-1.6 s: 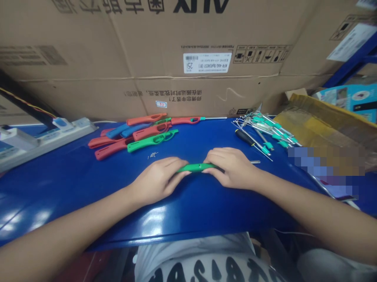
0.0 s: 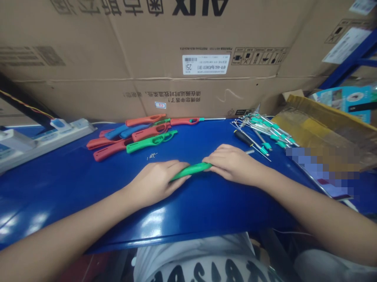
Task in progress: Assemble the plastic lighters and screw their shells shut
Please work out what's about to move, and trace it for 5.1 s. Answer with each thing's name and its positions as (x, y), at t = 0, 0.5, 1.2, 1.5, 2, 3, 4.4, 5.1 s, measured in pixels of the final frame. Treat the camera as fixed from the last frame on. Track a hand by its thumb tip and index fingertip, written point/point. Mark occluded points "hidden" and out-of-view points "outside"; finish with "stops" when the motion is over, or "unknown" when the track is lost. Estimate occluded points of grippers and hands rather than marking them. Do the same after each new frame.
green plastic lighter: (189, 170) (185, 160) (187, 163) (187, 165) (187, 170) (191, 172) (197, 165) (203, 174)
black and yellow screwdriver: (248, 141) (248, 141) (248, 141) (248, 141) (248, 141) (248, 141) (248, 141) (239, 133)
teal nozzle collar: hidden (227, 145) (214, 158) (215, 162) (214, 166) (217, 169) (222, 158) (226, 166)
left hand: (187, 177)/(190, 169) (181, 168)/(182, 161) (187, 172)/(184, 177) (189, 170)/(187, 180) (188, 180)/(181, 186) (187, 179)/(190, 167) (183, 173)/(186, 162) (188, 184)/(189, 172)
right hand: (207, 169)/(202, 166) (224, 151)/(223, 147) (213, 164)/(209, 158) (213, 165)/(208, 162) (214, 169)/(209, 169) (209, 171)/(209, 170) (221, 163)/(222, 162) (233, 134)/(236, 130)

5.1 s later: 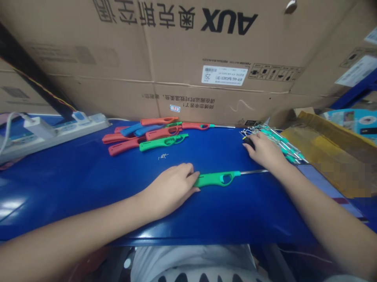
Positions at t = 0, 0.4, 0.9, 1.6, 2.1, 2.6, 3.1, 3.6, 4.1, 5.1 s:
black and yellow screwdriver: (250, 143) (200, 139) (175, 147) (227, 146) (227, 152) (227, 153) (228, 153) (234, 154) stops
small metal screw: hidden hidden hidden (200, 161) (200, 175) (202, 176) (202, 179) stops
left hand: (197, 188)/(198, 176) (196, 186)/(201, 174) (197, 189)/(200, 179) (202, 186)/(207, 172) (205, 182)/(206, 176) (204, 182)/(207, 181) (205, 184)/(207, 183) stops
right hand: (244, 143)/(246, 140) (200, 142)/(203, 138) (188, 145)/(189, 141) (234, 131)/(234, 137) (232, 134)/(231, 140) (232, 136)/(230, 142) (233, 137)/(232, 142) (242, 137)/(242, 140) stops

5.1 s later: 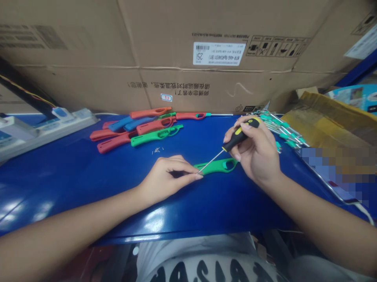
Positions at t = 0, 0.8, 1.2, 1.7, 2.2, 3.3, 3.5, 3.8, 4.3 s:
black and yellow screwdriver: (231, 143) (205, 140) (215, 135) (210, 142) (210, 140) (206, 143) (209, 142) (212, 147) (206, 141)
left hand: (201, 178)/(204, 175) (204, 180)/(203, 179) (201, 184)/(203, 159) (200, 180)/(204, 165) (199, 180)/(204, 167) stops
right hand: (240, 124)/(241, 127) (196, 157)/(196, 115) (204, 147)/(215, 110) (202, 154)/(205, 120) (202, 154)/(205, 120) (212, 136)/(201, 117) (208, 142)/(197, 123) (200, 149)/(192, 129) (210, 137)/(195, 113)

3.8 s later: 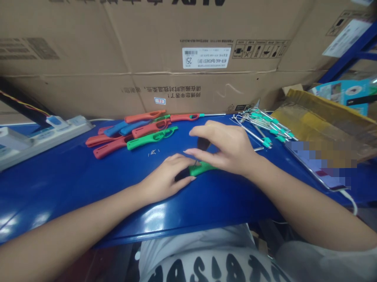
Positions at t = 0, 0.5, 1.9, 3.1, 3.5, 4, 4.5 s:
black and yellow screwdriver: (202, 146) (197, 140) (198, 145) (194, 146) (193, 148) (203, 145) (196, 148)
right hand: (191, 148)/(183, 130) (200, 136)/(185, 115) (202, 139)/(186, 128) (199, 143)/(180, 126) (197, 146)/(179, 126) (193, 147)/(187, 130) (200, 145)/(183, 131)

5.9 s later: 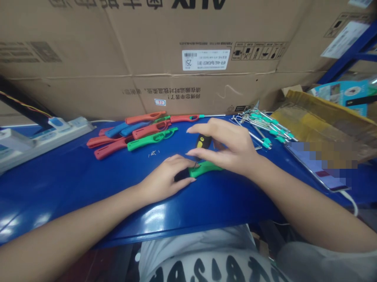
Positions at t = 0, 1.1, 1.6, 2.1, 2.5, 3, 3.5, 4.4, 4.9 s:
green plastic lighter: (207, 167) (206, 167) (206, 167) (201, 170) (205, 167) (205, 163) (202, 161) (187, 120) (188, 121)
black and yellow screwdriver: (202, 145) (198, 146) (192, 149) (188, 150) (197, 142) (217, 137) (253, 123) (259, 131) (262, 135)
teal nozzle collar: hidden hidden hidden hidden hidden (228, 155) (224, 155) (203, 119) (204, 119)
left hand: (195, 179)/(200, 168) (195, 180)/(200, 168) (195, 180)/(199, 169) (194, 179)/(198, 169) (195, 180)/(200, 167) (188, 174)/(194, 159) (196, 166)/(198, 159) (182, 125)/(184, 122) (182, 124)/(181, 119)
right hand: (193, 151)/(184, 131) (191, 151)/(180, 137) (196, 147)/(176, 130) (190, 155)/(173, 139) (190, 150)/(184, 128) (213, 135)/(213, 123) (246, 127)/(244, 126) (250, 137)/(246, 132) (227, 133)/(222, 133)

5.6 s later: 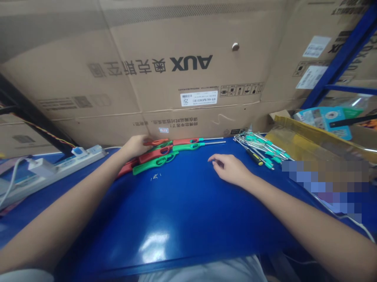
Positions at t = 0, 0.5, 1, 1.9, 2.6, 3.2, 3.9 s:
red lighter shell half: (153, 143) (160, 138) (189, 182) (192, 175) stops
red lighter shell half: (153, 145) (160, 140) (191, 185) (195, 193) (196, 192) (195, 190) (195, 189)
left hand: (152, 147)/(153, 142) (160, 142)/(161, 139) (190, 185)/(195, 179) (186, 181)/(188, 166) (185, 192)/(196, 183) (183, 189)/(194, 181) (183, 187)/(192, 181)
right hand: (214, 164)/(208, 163) (212, 162)/(206, 161) (202, 186)/(203, 187) (207, 178)/(216, 184) (209, 183)/(207, 180) (209, 182)/(207, 182) (209, 183)/(207, 184)

